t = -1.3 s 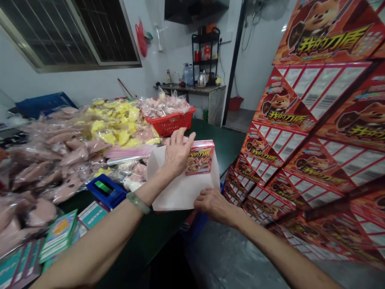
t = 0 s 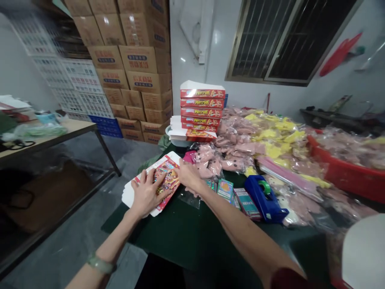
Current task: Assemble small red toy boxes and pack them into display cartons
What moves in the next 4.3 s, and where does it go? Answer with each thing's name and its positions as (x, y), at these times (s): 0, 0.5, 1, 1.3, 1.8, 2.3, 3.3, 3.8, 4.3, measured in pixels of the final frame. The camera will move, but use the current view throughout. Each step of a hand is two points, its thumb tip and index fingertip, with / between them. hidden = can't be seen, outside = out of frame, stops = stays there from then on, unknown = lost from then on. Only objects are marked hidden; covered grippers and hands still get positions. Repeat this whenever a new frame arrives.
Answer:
small red toy box with white flaps: (159, 181) (157, 179) (225, 258) (219, 224) (220, 220) (228, 229) (241, 244) (241, 252) (240, 250)
left hand: (168, 188)/(164, 173) (167, 188)/(148, 165) (218, 245)/(213, 230) (210, 220)/(205, 207) (212, 220)/(207, 204) (216, 229)/(210, 209) (215, 233)/(217, 239) (226, 238)/(232, 238) (222, 241)/(233, 236)
right hand: (176, 170)/(179, 166) (164, 162)/(174, 162) (217, 226)/(221, 227) (240, 216)/(256, 205) (238, 214)/(239, 199) (245, 227)/(246, 212) (266, 253)/(259, 240) (262, 259)/(256, 243) (262, 258)/(254, 238)

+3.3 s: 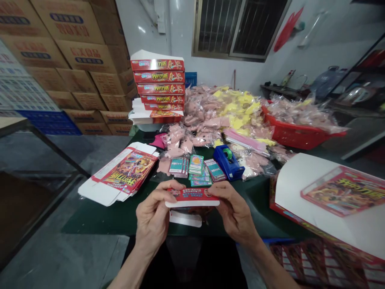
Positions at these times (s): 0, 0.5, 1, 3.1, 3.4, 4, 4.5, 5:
small red toy box with white flaps: (192, 201) (191, 206) (192, 205) (190, 201) (190, 202) (189, 204) (182, 196) (189, 193)
left hand: (172, 199)/(173, 204) (182, 201)/(187, 199) (180, 204)/(189, 197) (187, 196)/(182, 185) (187, 197)/(183, 187) (186, 202)/(192, 190) (171, 193)/(173, 179) (166, 197)/(171, 187)
right hand: (218, 203)/(211, 194) (213, 208)/(208, 197) (215, 207)/(206, 194) (235, 170)/(236, 171) (220, 201)/(225, 185) (196, 197)/(214, 184) (194, 205)/(216, 187) (211, 182)/(230, 167)

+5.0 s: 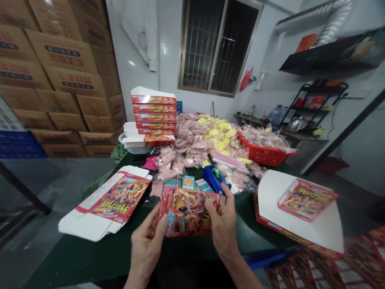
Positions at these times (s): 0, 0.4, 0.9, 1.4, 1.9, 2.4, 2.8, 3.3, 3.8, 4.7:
small red toy box with white flaps: (189, 213) (177, 201) (179, 212) (180, 220) (185, 241) (190, 240) (197, 253) (189, 246) (190, 243) (192, 239)
pink toy in clear bag: hidden hidden hidden (222, 151) (219, 171) (215, 233) (206, 201) (216, 199) (211, 196) (208, 204)
left hand: (168, 219)/(170, 209) (175, 213)/(173, 196) unknown
right hand: (208, 199)/(222, 185) (175, 202)/(160, 184) (200, 138)/(203, 137) (223, 150)/(223, 148) (230, 174)/(233, 148) (226, 201)/(218, 168) (218, 195)/(213, 176) (217, 187)/(225, 183) (211, 191)/(220, 190) (212, 220)/(212, 193)

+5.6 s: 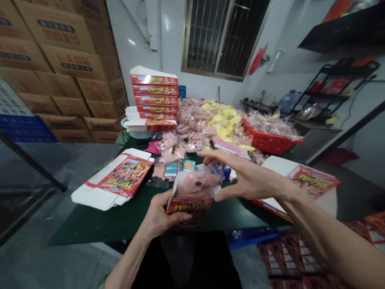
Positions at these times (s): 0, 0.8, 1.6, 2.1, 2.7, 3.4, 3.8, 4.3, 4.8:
small red toy box with white flaps: (189, 209) (177, 196) (150, 203) (151, 203) (152, 203) (149, 203) (148, 202) (162, 200) (173, 206)
orange and blue picture card: hidden hidden hidden hidden hidden (189, 169) (190, 171) (205, 150) (174, 181)
teal card with pink border: hidden (205, 173) (205, 173) (205, 173) (205, 175) (197, 171) stops
left hand: (191, 217)/(189, 201) (174, 204)/(169, 191) (150, 208)/(139, 208) (148, 207)/(141, 204) (150, 205)/(143, 201) (147, 204)/(141, 198) (146, 204)/(140, 199) (158, 209)/(153, 197) (169, 209)/(159, 187)
right hand: (211, 196)/(198, 166) (174, 211)/(173, 197) (207, 184)/(206, 186) (208, 182)/(205, 185) (209, 168)/(204, 165) (189, 174)/(195, 171) (189, 172)/(191, 175) (211, 151)/(211, 140) (191, 180)/(176, 172)

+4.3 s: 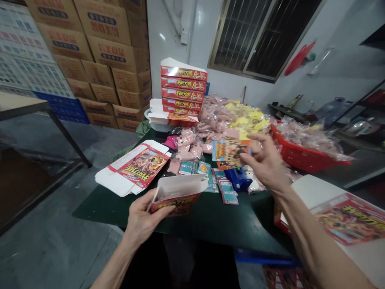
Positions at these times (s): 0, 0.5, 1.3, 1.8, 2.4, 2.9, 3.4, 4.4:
small red toy box with white flaps: (177, 198) (188, 208) (192, 196) (194, 199) (195, 200) (191, 198) (192, 200) (191, 204)
orange and blue picture card: (231, 153) (196, 184) hidden hidden hidden hidden hidden hidden
left hand: (172, 207)/(168, 193) (184, 210)/(175, 184) (182, 201)/(175, 183) (177, 186)/(177, 184) (177, 186)/(178, 184) (133, 185)/(134, 206) (124, 195)/(112, 203) (173, 192)/(180, 178)
right hand: (238, 156)/(240, 143) (214, 186)/(202, 176) (207, 194)/(218, 179) (218, 197)/(214, 192) (215, 205)/(213, 192) (213, 198)/(213, 191) (213, 199)/(213, 192) (211, 205)/(212, 200)

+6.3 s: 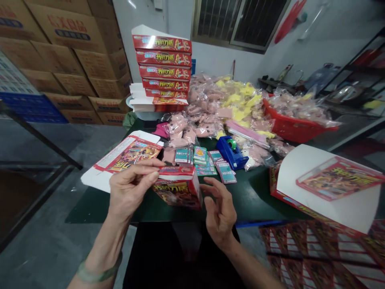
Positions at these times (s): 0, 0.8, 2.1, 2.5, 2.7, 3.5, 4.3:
small red toy box with white flaps: (179, 187) (198, 179) (201, 185) (201, 182) (201, 182) (202, 186) (197, 185)
left hand: (160, 175)/(159, 174) (192, 178)/(195, 172) (198, 172)/(196, 175) (205, 168)/(205, 168) (206, 165)/(206, 167) (204, 175)/(205, 177) (199, 181)/(186, 153)
right hand: (206, 200)/(212, 181) (209, 179)/(223, 162) (213, 184)/(219, 177) (212, 187)/(204, 177) (210, 189)/(206, 177) (211, 193)/(212, 183) (211, 190)/(215, 174)

